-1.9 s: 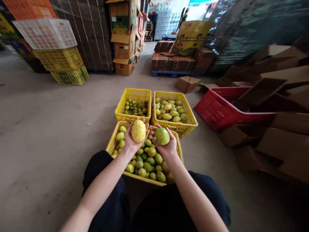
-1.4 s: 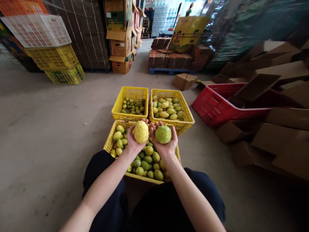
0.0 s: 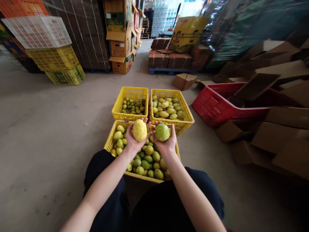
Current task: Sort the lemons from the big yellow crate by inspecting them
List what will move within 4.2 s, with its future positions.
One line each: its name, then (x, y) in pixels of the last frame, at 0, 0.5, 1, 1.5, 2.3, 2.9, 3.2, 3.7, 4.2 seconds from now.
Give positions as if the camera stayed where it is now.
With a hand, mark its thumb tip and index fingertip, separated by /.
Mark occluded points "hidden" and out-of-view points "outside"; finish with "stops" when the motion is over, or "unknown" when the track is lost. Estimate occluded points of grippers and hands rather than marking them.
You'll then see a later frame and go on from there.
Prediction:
large bumpy yellow lemon: (140, 130) (143, 133) (142, 136) (162, 127) (158, 130) (156, 135) (157, 137) (157, 143) (153, 132)
round green lemon: (162, 132) (151, 129) (149, 128) (140, 128) (136, 129) (132, 129) (133, 134) (133, 139) (133, 125)
left hand: (135, 124)/(142, 118) (137, 126)/(145, 121) (138, 126)/(144, 124) (136, 122)/(142, 121) (133, 122)/(139, 121) (130, 121)/(136, 117) (132, 122)/(134, 124) (134, 123)/(134, 130) (126, 123)/(131, 119)
right hand: (171, 123)/(161, 121) (149, 128)/(151, 121) (137, 146)/(143, 126) (154, 130)/(164, 120) (162, 125)/(157, 124) (160, 126)/(152, 125) (161, 127)/(153, 126) (161, 132)/(152, 134) (158, 129)/(154, 126)

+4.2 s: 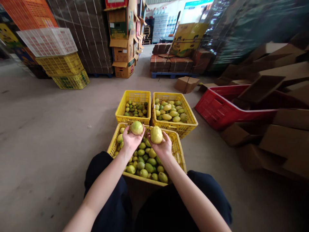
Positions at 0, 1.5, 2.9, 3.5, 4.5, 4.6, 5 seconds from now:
large bumpy yellow lemon: (156, 135) (158, 134) (154, 138) (146, 139) hidden hidden hidden
round green lemon: (137, 128) (138, 133) (128, 99) stops
left hand: (130, 125)/(134, 122) (135, 129)/(138, 123) (131, 128)/(132, 126) (129, 127)/(130, 125) (134, 139)/(133, 138) (134, 148)/(131, 145) (136, 149)/(135, 145)
right hand: (161, 131)/(157, 129) (162, 129)/(156, 125) (154, 132)/(151, 132) (147, 134)/(146, 134) (163, 131)/(159, 126) (163, 131)/(160, 127) (171, 130)/(169, 126)

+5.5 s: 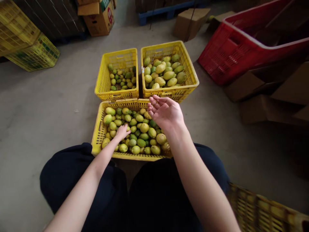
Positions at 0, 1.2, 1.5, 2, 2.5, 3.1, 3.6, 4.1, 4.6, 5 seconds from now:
small yellow-green lemon: hidden (90, 114) (86, 114) (87, 117) (83, 121) (97, 127) (113, 122) (113, 116) (113, 116) (112, 123)
large pale yellow lemon: hidden hidden hidden hidden (137, 126) (143, 122) (145, 121) (141, 110) (144, 119) (135, 135)
left hand: (130, 131)/(127, 127) (83, 105)/(84, 106) (81, 105)/(80, 106) (83, 110)/(81, 107) (81, 110)/(80, 113) (94, 109)/(98, 118) (112, 108)/(114, 111) (111, 108)/(112, 106) (110, 108)/(111, 107) (110, 107)/(109, 117)
right hand: (157, 100)/(155, 94) (141, 119)/(141, 119) (145, 133)/(143, 123) (144, 132)/(143, 124) (133, 124)/(135, 119) (143, 108)/(133, 116) (150, 103)/(141, 110) (147, 99)/(138, 99) (144, 103)/(137, 105) (131, 110)/(127, 129)

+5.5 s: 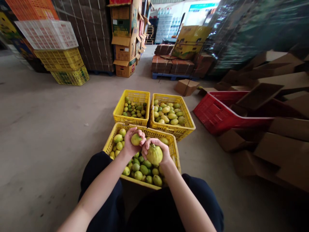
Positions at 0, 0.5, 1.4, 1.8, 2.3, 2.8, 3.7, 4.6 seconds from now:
small yellow-green lemon: (136, 139) (136, 135) (139, 138) (143, 142) (140, 144) (158, 142) (151, 144) (172, 174)
large pale yellow lemon: (154, 155) (154, 142) (148, 137) (146, 135) (138, 131) (138, 133) (135, 142) (116, 159)
left hand: (137, 126)/(136, 135) (135, 130)/(137, 128) (137, 131)/(139, 129) (141, 132)/(143, 130) (136, 131)/(136, 127) (136, 124)/(139, 124) (135, 133)/(138, 133) (118, 148)/(120, 149)
right hand: (152, 140)/(148, 149) (157, 132)/(151, 132) unknown

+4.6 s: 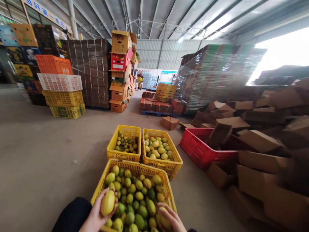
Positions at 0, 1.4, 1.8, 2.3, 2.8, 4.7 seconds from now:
small yellow-green lemon: (164, 218) (145, 174) (139, 171) (139, 175) (129, 182) hidden
large pale yellow lemon: (108, 203) (119, 175) (123, 169) (121, 171) (111, 164) hidden
left hand: (110, 189)/(112, 189) (118, 166)/(123, 164) (122, 161)/(126, 162) (120, 162)/(122, 161) (110, 157)/(112, 156) unknown
right hand: (160, 206)/(157, 205) (143, 169)/(144, 169) (141, 167)/(140, 169) (140, 172)/(137, 171) (129, 176)/(128, 177) outside

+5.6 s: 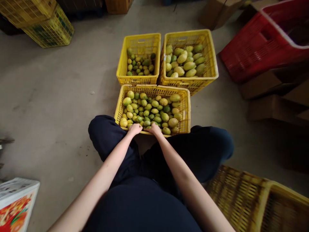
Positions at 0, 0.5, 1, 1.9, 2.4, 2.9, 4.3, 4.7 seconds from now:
oval yellow-green lemon: (154, 126) (159, 112) (203, 120) (192, 118) (191, 118) (191, 117) (160, 114) (157, 119)
large bright yellow lemon: (124, 122) (124, 122) (124, 122) (123, 120) (123, 122) (129, 117) (130, 112) (131, 113)
left hand: (141, 127)/(141, 128) (138, 125)/(138, 126) (141, 130)/(138, 125) (129, 121)/(124, 118) (129, 122)/(125, 119) (132, 113)/(130, 116) (126, 100)/(136, 99) (129, 107)/(137, 101)
right hand: (146, 131)/(151, 126) (161, 108)/(158, 111) (218, 110)/(202, 116) (202, 109)/(191, 113) (200, 109)/(190, 114) (199, 108)/(188, 112) (150, 122)/(157, 103) (154, 114)/(152, 117)

